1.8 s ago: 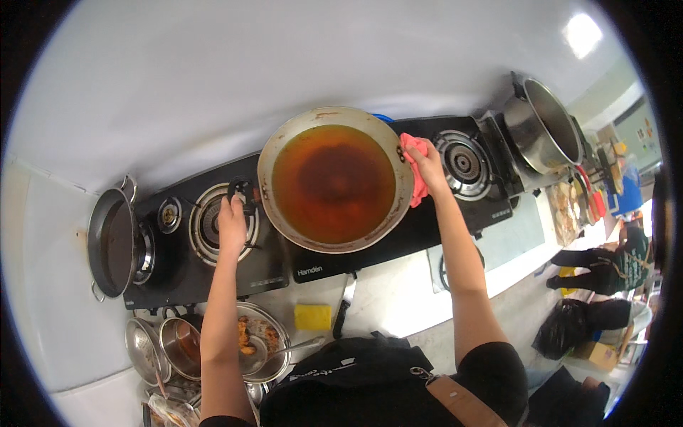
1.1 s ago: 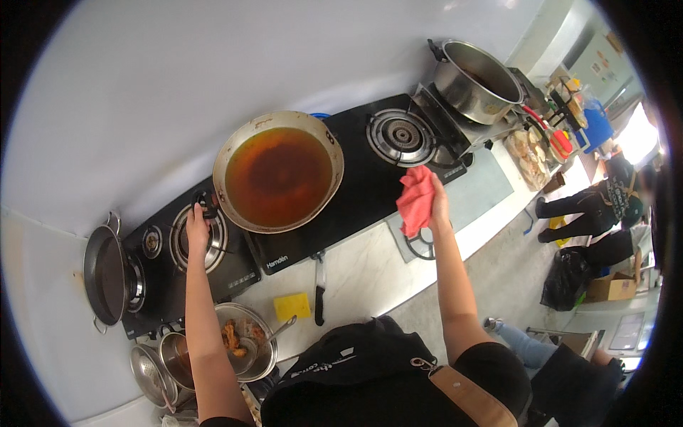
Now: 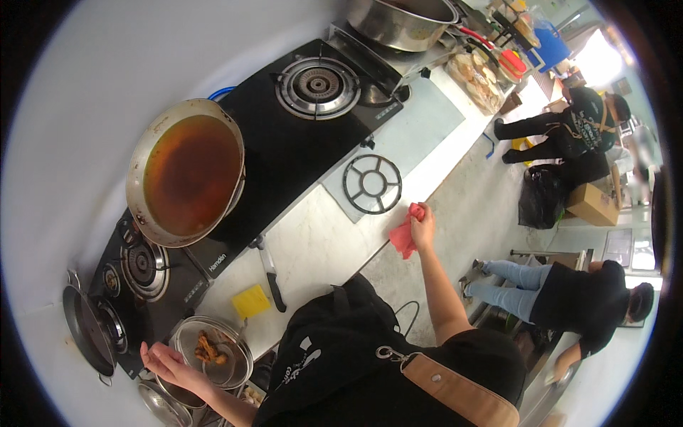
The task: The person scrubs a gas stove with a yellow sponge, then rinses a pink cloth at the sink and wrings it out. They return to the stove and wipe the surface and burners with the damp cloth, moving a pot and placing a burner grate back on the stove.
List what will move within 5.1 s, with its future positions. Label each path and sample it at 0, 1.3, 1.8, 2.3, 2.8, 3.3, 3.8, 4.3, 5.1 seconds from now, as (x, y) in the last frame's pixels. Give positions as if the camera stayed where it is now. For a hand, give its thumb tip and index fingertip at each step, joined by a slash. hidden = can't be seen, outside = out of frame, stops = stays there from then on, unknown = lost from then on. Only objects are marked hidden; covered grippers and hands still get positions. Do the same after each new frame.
pink cloth: (406, 234) (319, 268) (324, 270) (324, 270) (323, 263) (322, 261) (328, 263) stops
black-handled knife: (270, 272) (266, 261) (280, 291) (381, 227) (402, 236) (403, 223) (398, 216) (400, 220) (388, 206)
round spoked burner grate: (372, 184) (372, 184) (372, 184) (372, 184) (372, 184) (368, 175) (368, 166) (365, 170) (378, 188)
left hand: (153, 348)/(142, 341) (281, 292)/(273, 290) (297, 340)/(289, 333) (371, 312)/(363, 293) (337, 283)/(326, 269) (355, 267)/(349, 255) (372, 212)/(370, 201) (371, 209)/(365, 193) (384, 215)/(381, 210)
right hand: (414, 215)/(419, 205) (333, 266)/(330, 258) (319, 334)/(316, 326) (380, 278)/(377, 272) (418, 262)/(416, 261) (419, 246)/(418, 245) (416, 235)/(416, 232) (419, 240)/(418, 238) (405, 222)/(404, 225)

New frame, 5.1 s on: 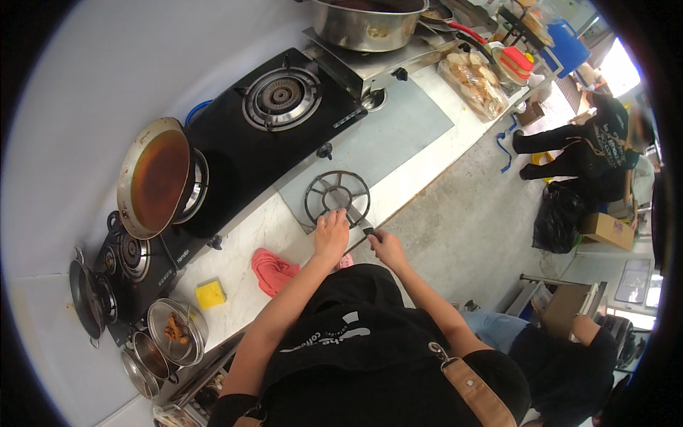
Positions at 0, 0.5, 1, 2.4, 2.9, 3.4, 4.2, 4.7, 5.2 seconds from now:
black-handled knife: (359, 219) (359, 223) (341, 149) (353, 161) (384, 185) (395, 203) (388, 195) (385, 204) (383, 201)
round spoked burner grate: (337, 200) (342, 210) (318, 138) (275, 91) (279, 91) stops
left hand: (343, 228)/(341, 223) (347, 246)/(347, 238) (318, 182)/(319, 174) (271, 115)/(270, 112) (283, 112)/(281, 109) (287, 107)/(287, 106) (243, 118)/(243, 114) (248, 121)/(244, 108) (263, 112)/(257, 113)
right hand: (370, 237)/(372, 240) (374, 252)/(374, 254) (361, 183)/(361, 187) (376, 192)/(381, 191) (401, 226)/(405, 224) (410, 242)/(415, 237) (408, 230)/(413, 224) stops

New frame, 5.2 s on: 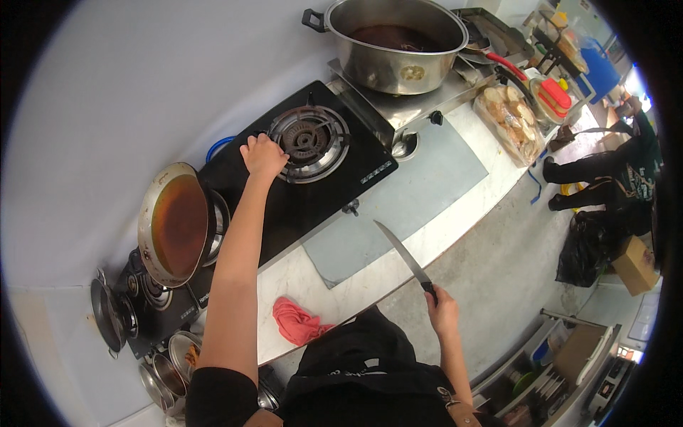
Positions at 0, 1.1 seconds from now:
left hand: (286, 158)/(279, 158) (309, 165)/(306, 159)

